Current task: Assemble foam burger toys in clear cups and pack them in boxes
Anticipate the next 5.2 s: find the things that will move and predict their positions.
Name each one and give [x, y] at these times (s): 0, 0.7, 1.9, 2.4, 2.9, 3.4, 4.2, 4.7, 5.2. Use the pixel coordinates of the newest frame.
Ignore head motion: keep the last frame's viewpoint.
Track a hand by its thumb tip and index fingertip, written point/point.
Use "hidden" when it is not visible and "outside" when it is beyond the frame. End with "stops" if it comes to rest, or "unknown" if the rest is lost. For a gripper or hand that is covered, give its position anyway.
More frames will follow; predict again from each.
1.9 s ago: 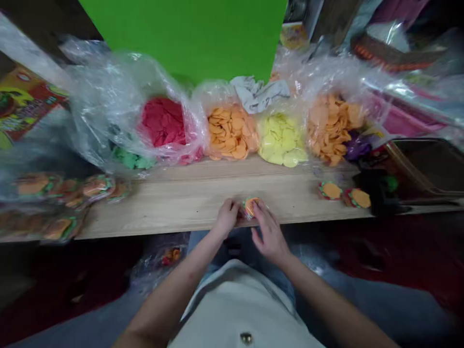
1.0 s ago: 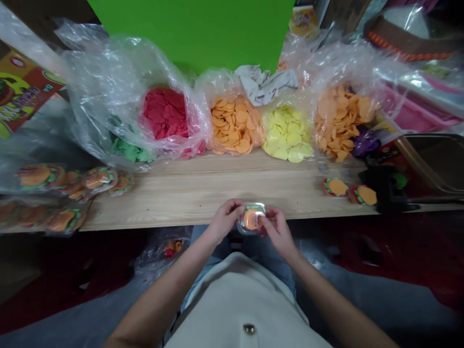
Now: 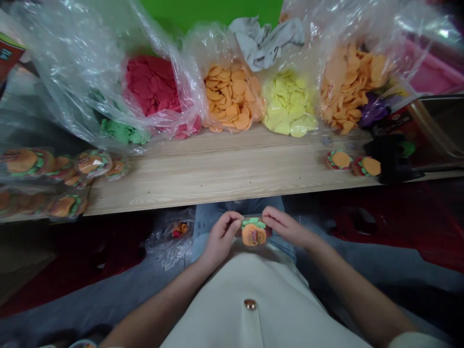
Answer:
foam burger toy in clear lidded cup: [254, 233] [259, 257] [246, 241] [236, 246] [242, 245] [230, 211] [237, 240] [238, 243] [242, 245]
left hand: [239, 225]/[243, 226] [257, 239]/[257, 240] [238, 225]/[239, 227] [227, 230]/[227, 231] [233, 226]/[229, 233] [233, 215]/[226, 202] [229, 238]/[228, 235] [230, 237]/[230, 234] [235, 236]/[238, 235]
right hand: [262, 221]/[265, 230] [261, 237]/[264, 244] [248, 221]/[254, 230] [250, 238]/[252, 247] [251, 230]/[255, 239] [247, 218]/[244, 228] [246, 234]/[244, 234] [253, 237]/[250, 236] [252, 240]/[254, 242]

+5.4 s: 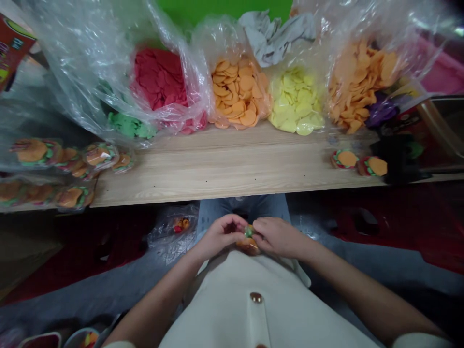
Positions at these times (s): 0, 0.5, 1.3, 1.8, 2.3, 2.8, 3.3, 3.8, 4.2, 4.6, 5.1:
foam burger toy in clear lidded cup: [248, 241] [249, 247] [251, 249] [253, 247] [254, 250] [257, 247] [256, 240] [265, 190] [269, 187] [267, 188] [267, 196]
left hand: [247, 237]/[248, 225] [251, 240]/[255, 239] [258, 242]/[257, 243] [256, 245]/[257, 242] [259, 243]/[260, 244] [262, 241]/[263, 239] [260, 227]/[260, 225] [252, 183]/[262, 180] [261, 186]/[256, 171] [263, 192]/[262, 176] [266, 197]/[267, 186]
right hand: [255, 237]/[259, 239] [256, 247]/[258, 247] [260, 248]/[259, 246] [261, 247]/[261, 245] [262, 248]/[261, 249] [266, 245]/[265, 245] [263, 232]/[266, 236] [279, 187]/[273, 178] [279, 178]/[267, 178] [271, 187]/[270, 167] [278, 193]/[271, 182]

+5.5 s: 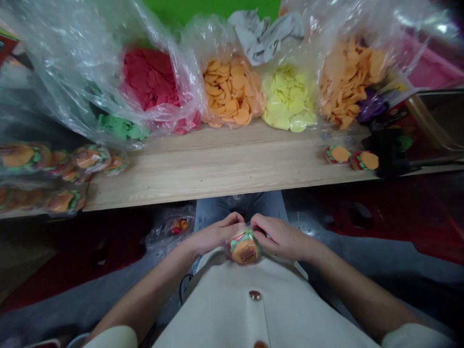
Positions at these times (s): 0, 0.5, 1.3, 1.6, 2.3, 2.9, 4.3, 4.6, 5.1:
foam burger toy in clear lidded cup: [244, 247] [246, 258] [247, 260] [244, 263] [239, 249] [231, 217] [227, 173] [226, 170] [214, 168]
left hand: [243, 224]/[243, 227] [247, 250]/[250, 246] [245, 244]/[247, 247] [247, 253]/[251, 249] [237, 225]/[246, 229] [220, 203]/[232, 200] [231, 188]/[225, 159] [213, 197]/[210, 185] [204, 175]/[205, 167]
right hand: [257, 236]/[256, 236] [258, 252]/[258, 251] [258, 255]/[259, 256] [255, 259]/[254, 257] [249, 244]/[253, 249] [243, 227]/[241, 227] [246, 192]/[245, 178] [237, 185]/[233, 173] [212, 176]/[209, 158]

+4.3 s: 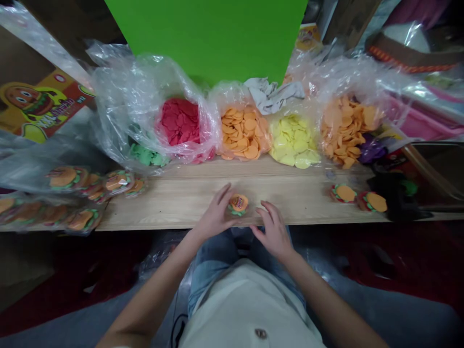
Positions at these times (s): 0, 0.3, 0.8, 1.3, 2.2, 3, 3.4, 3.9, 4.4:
foam burger toy in clear lidded cup: [238, 205] [236, 200] [226, 198] [228, 224] [239, 236] [245, 230] [245, 229] stops
left hand: [240, 220]/[237, 191] [222, 227]/[220, 214] [216, 204]/[217, 197] [212, 220]/[231, 204] [232, 221]/[237, 220] [239, 242]/[235, 212] [257, 242]/[225, 211] [254, 241]/[246, 218] [232, 228]/[226, 210]
right hand: [255, 224]/[255, 210] [245, 217]/[243, 204] [223, 206]/[222, 189] [229, 226]/[227, 209] [258, 229]/[252, 220] [271, 217]/[265, 212] [261, 223]/[259, 216] [265, 220]/[262, 214] [273, 214]/[266, 212]

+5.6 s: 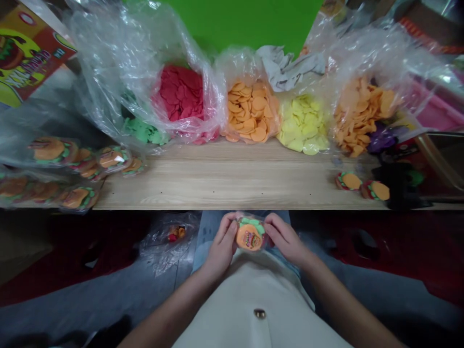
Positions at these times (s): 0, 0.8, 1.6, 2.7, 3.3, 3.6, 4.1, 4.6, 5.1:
foam burger toy in clear lidded cup: [250, 234] [256, 266] [256, 261] [265, 271] [259, 270] [261, 272] [256, 267] [250, 252] [257, 267]
left hand: [236, 222]/[240, 218] [254, 244]/[253, 250] [252, 243]/[251, 239] [262, 257]/[259, 257] [261, 256]/[267, 256] [270, 260]/[274, 262] [253, 252]/[255, 252] [249, 234]/[249, 235] [253, 252]/[254, 243]
right hand: [266, 225]/[265, 232] [257, 250]/[266, 261] [257, 240]/[267, 251] [274, 265]/[278, 266] [273, 264]/[271, 266] [272, 268]/[272, 271] [269, 261]/[269, 266] [263, 259]/[267, 268] [263, 252]/[264, 254]

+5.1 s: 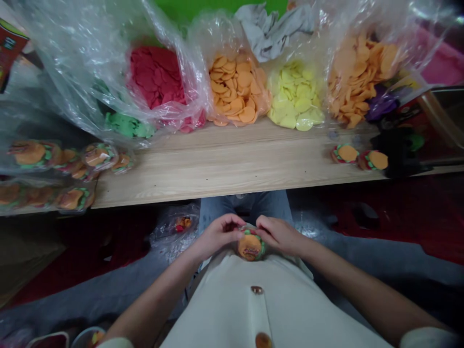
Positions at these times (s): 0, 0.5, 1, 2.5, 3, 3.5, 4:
foam burger toy in clear lidded cup: [251, 245] [253, 251] [251, 248] [247, 252] [242, 247] [242, 192] [247, 235]
left hand: [245, 232]/[247, 223] [251, 237]/[255, 240] [247, 234]/[250, 237] [256, 239]/[257, 240] [251, 228]/[249, 232] [228, 183]/[230, 184] [239, 225]/[235, 225]
right hand: [256, 231]/[258, 233] [261, 246]/[267, 250] [267, 244]/[266, 246] [258, 248]/[257, 249] [251, 237]/[253, 239] [256, 198]/[254, 202] [261, 234]/[261, 230]

